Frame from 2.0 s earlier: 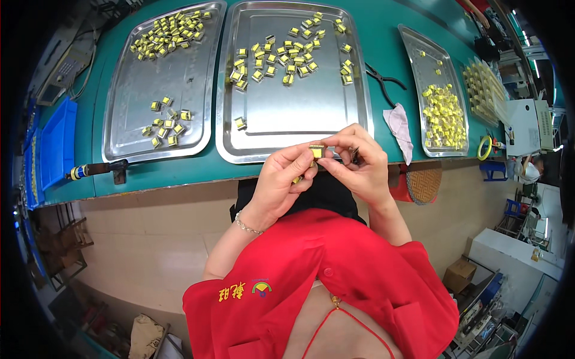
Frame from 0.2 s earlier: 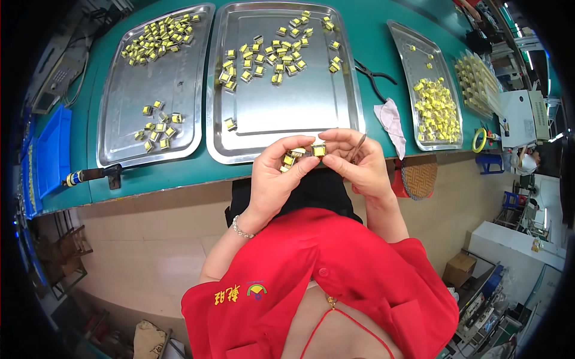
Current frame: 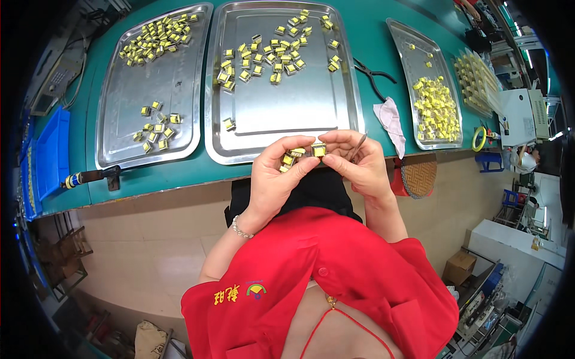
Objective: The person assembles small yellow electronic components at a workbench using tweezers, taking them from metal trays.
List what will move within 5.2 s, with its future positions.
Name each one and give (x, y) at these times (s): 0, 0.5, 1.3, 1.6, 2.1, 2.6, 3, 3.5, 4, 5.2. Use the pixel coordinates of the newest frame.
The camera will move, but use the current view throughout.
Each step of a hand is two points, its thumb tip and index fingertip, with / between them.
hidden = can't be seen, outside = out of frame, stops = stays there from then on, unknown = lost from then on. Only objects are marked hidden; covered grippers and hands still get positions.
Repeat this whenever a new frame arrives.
thin metal tweezer-like tool: (358, 145) (356, 153) (354, 118) (332, 68) (351, 136) (357, 150) (357, 151) (351, 153) (353, 150) (347, 121)
handful of yellow components: (291, 159) (296, 162) (284, 171) (283, 160) (289, 153) (290, 162) (286, 161) (295, 177) (297, 176) (289, 152)
small yellow component: (319, 150) (317, 151) (294, 149) (294, 146) hidden hidden hidden hidden hidden hidden
small yellow component: (332, 67) (332, 67) (332, 67) (335, 59) (317, 139) (318, 152) (315, 148) (309, 150) (312, 147) (297, 145)
small yellow component: (335, 60) (335, 60) (335, 60) (335, 60) (335, 60) (335, 60) (335, 60) (335, 60) (335, 60) (322, 131)
left hand: (313, 161)/(310, 140) (307, 154)/(315, 139) (279, 140)/(300, 135) (270, 130)/(285, 138) (308, 151)/(308, 126) (309, 158)/(310, 141) (305, 155)/(307, 138) (298, 148)/(317, 142) (300, 148)/(317, 144) (304, 150)/(308, 133)
right hand: (327, 158)/(322, 134) (319, 165)/(319, 139) (330, 125)/(331, 106) (338, 74)/(340, 63) (326, 150)/(318, 132) (325, 162)/(326, 142) (324, 160)/(323, 140) (318, 160)/(320, 139) (321, 158)/(322, 139) (333, 124)/(315, 126)

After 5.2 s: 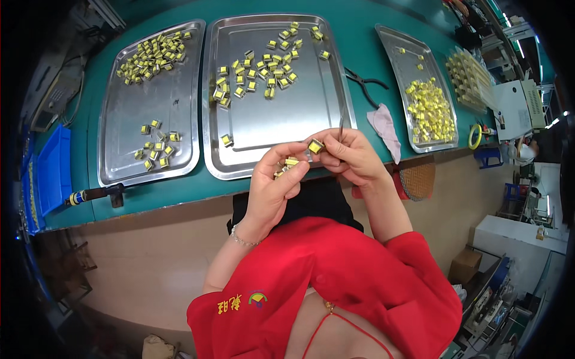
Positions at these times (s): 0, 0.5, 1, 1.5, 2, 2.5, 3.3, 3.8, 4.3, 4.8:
thin metal tweezer-like tool: (341, 133) (341, 149) (339, 154) (347, 160) (346, 160) (339, 157) (342, 155) (337, 152) (349, 148) (343, 73)
handful of yellow components: (286, 167) (287, 178) (285, 175) (293, 188) (292, 185) (282, 193) (225, 180) (198, 155) (168, 132) (161, 142)
small yellow component: (315, 145) (317, 164) (309, 163) (307, 162) (305, 160) (298, 163) (229, 149) (209, 138) (174, 123) hidden
left hand: (300, 164)/(303, 147) (313, 178)/(305, 152) (314, 173)/(302, 156) (292, 161)/(308, 157) (292, 160)/(308, 156) (291, 168)/(303, 150) (231, 160)/(235, 130) (215, 144)/(212, 127) (181, 126)/(174, 118) (189, 135)/(194, 120)
right hand: (327, 137)/(310, 139) (327, 148)/(315, 158) (320, 152)/(307, 158) (314, 172)/(315, 150) (313, 169)/(314, 150) (308, 171)/(310, 154) (315, 166)/(316, 154) (315, 162)/(316, 151) (325, 156)/(327, 147) (336, 76)/(338, 71)

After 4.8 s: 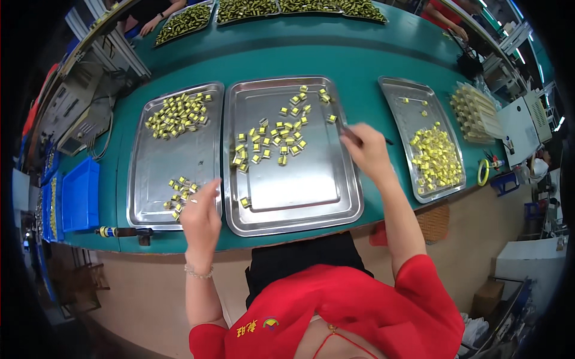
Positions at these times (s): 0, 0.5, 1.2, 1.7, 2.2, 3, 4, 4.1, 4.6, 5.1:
thin metal tweezer-like tool: (350, 136) (314, 89) (316, 116) (316, 141) (330, 164) (357, 218) (358, 225) (358, 225) (346, 197) (351, 214)
pile of yellow components: (274, 136) (289, 137) (288, 176) (292, 175) (280, 176) stops
small yellow component: hidden hidden (309, 102) (309, 120) (308, 140) (303, 232) (306, 230) (307, 230) (295, 227) (293, 234)
small yellow component: hidden hidden hidden hidden (308, 190) (308, 190) (308, 190) (308, 190) (308, 190) (314, 220)
left hand: (215, 194)/(218, 181) (297, 108)/(292, 94) (282, 158)/(282, 138) (279, 163)/(288, 149) (260, 237)/(264, 226) (306, 239)/(301, 225) (297, 228)/(305, 216) (297, 227)/(306, 217) (293, 227)/(298, 215) (298, 221)/(307, 210)
right hand: (344, 139)/(346, 134) (321, 95)/(311, 87) (330, 139)/(309, 130) (320, 145)/(303, 145) (303, 148)/(302, 139) (318, 237)/(315, 218) (318, 235)/(317, 218) (318, 234)/(317, 218) (321, 208)/(322, 192) (323, 221)/(316, 208)

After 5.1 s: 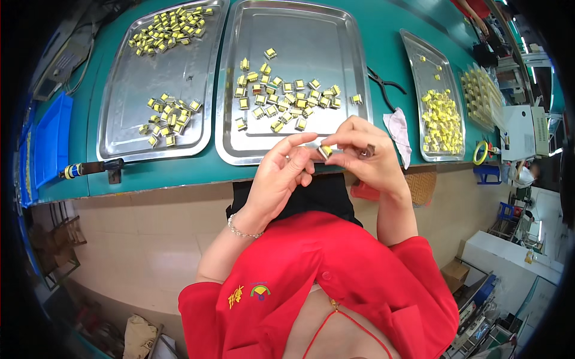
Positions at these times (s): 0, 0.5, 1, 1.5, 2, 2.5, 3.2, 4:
thin metal tweezer-like tool: (367, 152) (374, 162) (376, 163) (371, 166) (365, 144) (369, 152) (373, 164) (369, 171)
small yellow component: (300, 164) (296, 172) (293, 172) (291, 172) (290, 172) (276, 169) (293, 168) (293, 169)
small yellow component: (325, 151) (321, 162) (323, 161) (319, 162) (310, 162) (293, 155) (299, 164) (299, 162)
small yellow component: (301, 124) (301, 124) (301, 124) (301, 124) (301, 124) (310, 125) (318, 160) (320, 159)
left hand: (303, 151)/(313, 140) (311, 166)/(315, 149) (311, 165)/(315, 146) unknown
right hand: (331, 156)/(328, 138) (329, 172)/(330, 150) (328, 171)/(330, 150) (324, 172)/(327, 148) (331, 150)/(331, 134) (314, 135)/(321, 121) (326, 170)/(329, 149) (324, 172)/(327, 151)

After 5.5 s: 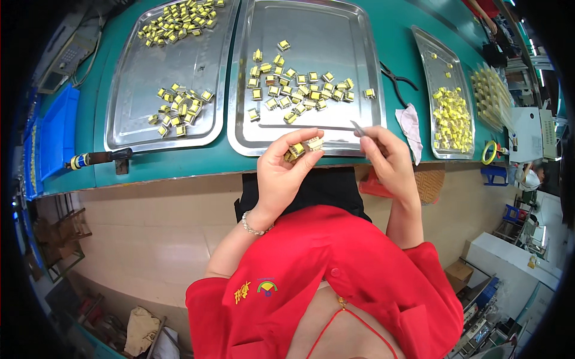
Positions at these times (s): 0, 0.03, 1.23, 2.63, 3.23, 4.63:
thin metal tweezer-like tool: (359, 130) (362, 132) (338, 152) (417, 162) (423, 151) (382, 129)
small yellow component: (289, 156) (289, 155) hidden hidden hidden (307, 155)
small yellow component: (297, 149) (297, 148) (298, 156) (394, 118) (393, 104) hidden
small yellow component: (314, 144) (313, 143) (319, 147) (405, 126) (414, 107) (317, 135)
small yellow component: (369, 93) (369, 93) (369, 93) (369, 93) hidden (355, 138)
left hand: (320, 155)/(319, 135) (319, 154)/(317, 134) (319, 157)/(316, 140) (402, 130)/(400, 122) (409, 117)/(408, 109) (314, 132)/(325, 129)
right hand: (356, 145)/(357, 134) (359, 147)/(360, 136) (346, 160)/(346, 150) (420, 170)/(422, 165) (419, 153)/(425, 145) (365, 128)/(352, 128)

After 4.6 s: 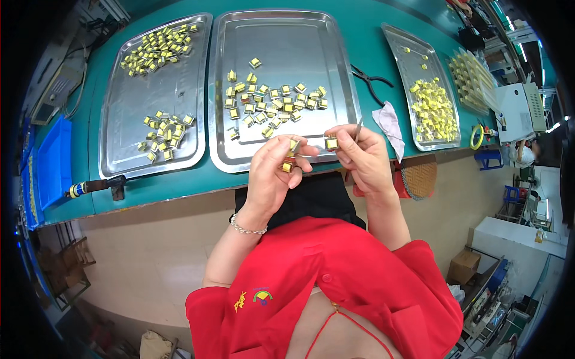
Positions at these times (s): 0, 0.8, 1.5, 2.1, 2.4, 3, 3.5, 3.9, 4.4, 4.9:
thin metal tweezer-like tool: (358, 131) (351, 143) (350, 141) (350, 141) (350, 142) (333, 136) (327, 149) (324, 150) (324, 149) (320, 147)
small yellow component: (332, 144) (321, 142) (322, 142) (317, 144) (318, 146) (310, 143) stops
left hand: (291, 143)/(301, 139) (315, 153)/(311, 132) (311, 147)/(315, 133) (310, 153)/(315, 136) (316, 156)/(317, 138) (311, 155)/(307, 135) (312, 157)/(306, 140) stops
right hand: (341, 132)/(329, 134) (330, 147)/(323, 131) (323, 154)/(325, 132) (322, 156)/(327, 139) (323, 155)/(328, 142) (339, 153)/(338, 135) (336, 155)/(334, 141) (334, 158)/(331, 144) stops

